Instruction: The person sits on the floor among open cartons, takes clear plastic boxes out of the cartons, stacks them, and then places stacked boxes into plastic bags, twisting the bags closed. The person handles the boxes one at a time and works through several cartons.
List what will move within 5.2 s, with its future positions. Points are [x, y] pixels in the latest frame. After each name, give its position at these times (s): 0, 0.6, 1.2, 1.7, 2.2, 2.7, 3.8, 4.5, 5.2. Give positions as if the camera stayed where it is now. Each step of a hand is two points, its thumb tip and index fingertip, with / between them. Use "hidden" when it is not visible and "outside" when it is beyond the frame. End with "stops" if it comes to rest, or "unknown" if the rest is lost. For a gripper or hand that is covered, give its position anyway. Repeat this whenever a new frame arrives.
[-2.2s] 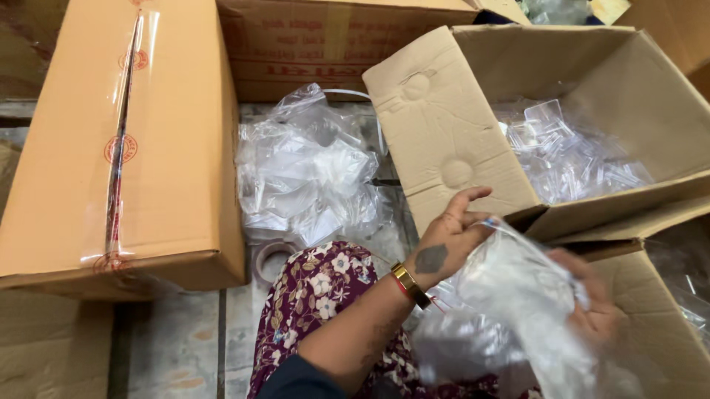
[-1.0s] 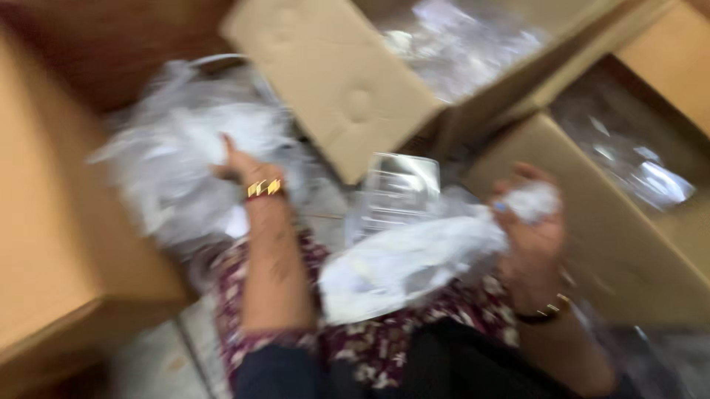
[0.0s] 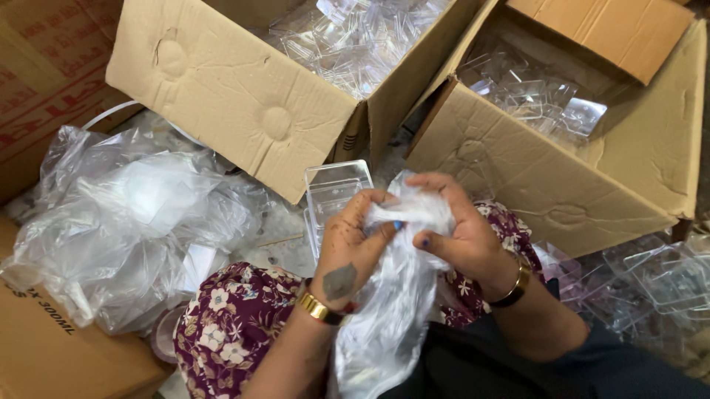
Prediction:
thin clear plastic bag: [388, 294] [414, 288] [410, 295] [409, 294] [405, 295] [407, 296] [369, 230] [373, 256] [365, 245]
bunch of thin clear plastic bags: [424, 216] [440, 205] [447, 209] [456, 208] [459, 208] [446, 202] [401, 156] [399, 172] [403, 188]
left hand: [391, 219]/[388, 200] [395, 224]/[395, 204] [386, 205]/[379, 206] [387, 208]/[384, 207] [391, 213]/[381, 202] [375, 203]/[372, 199] [305, 181]/[293, 183] [312, 180]/[303, 173] [305, 189]/[304, 170]
right hand: [420, 238]/[418, 186] [443, 212]/[444, 188] [438, 210]/[430, 201] [443, 201]/[434, 196] [431, 202]/[438, 200] [431, 206]/[423, 194] [383, 163]/[381, 157] [383, 176]/[375, 167] [391, 185]/[379, 186]

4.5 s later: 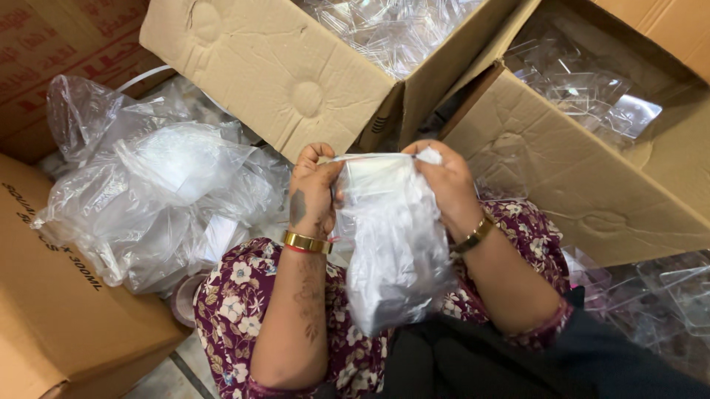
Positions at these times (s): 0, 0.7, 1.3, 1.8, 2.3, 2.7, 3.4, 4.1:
thin clear plastic bag: [394, 244] [387, 232] [387, 223] [401, 254] [379, 281] [422, 295] [367, 225] [387, 210]
bunch of thin clear plastic bags: [429, 161] [433, 177] [436, 191] [482, 295] [519, 224] [504, 283] [424, 206] hidden
clear square plastic box: [372, 177] [371, 161] [371, 158] [374, 163] [374, 163] [374, 163] [369, 169] [386, 193]
left hand: [338, 161]/[330, 153] [329, 170]/[330, 150] [319, 154]/[326, 144] [319, 182]/[329, 193] [355, 205]/[369, 210] [368, 218]/[383, 228] [329, 162]/[330, 144] [343, 161]/[344, 152]
right hand: [412, 163]/[404, 153] [419, 173]/[406, 173] [422, 169]/[415, 163] [477, 308]/[464, 321] [488, 263]/[473, 248] [517, 250]/[494, 262] [403, 158]/[393, 143] [417, 176]/[413, 162]

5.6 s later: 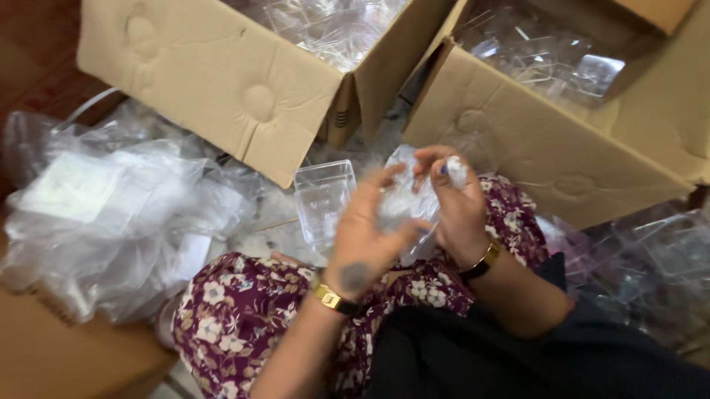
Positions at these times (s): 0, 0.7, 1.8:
bunch of thin clear plastic bags: [410, 205] [404, 231] [384, 263]
left hand: [398, 213]/[382, 178] [374, 199]/[368, 193] [284, 169]/[294, 180]
right hand: [445, 164]/[426, 157] [432, 178]/[415, 185] [405, 205]/[388, 219]

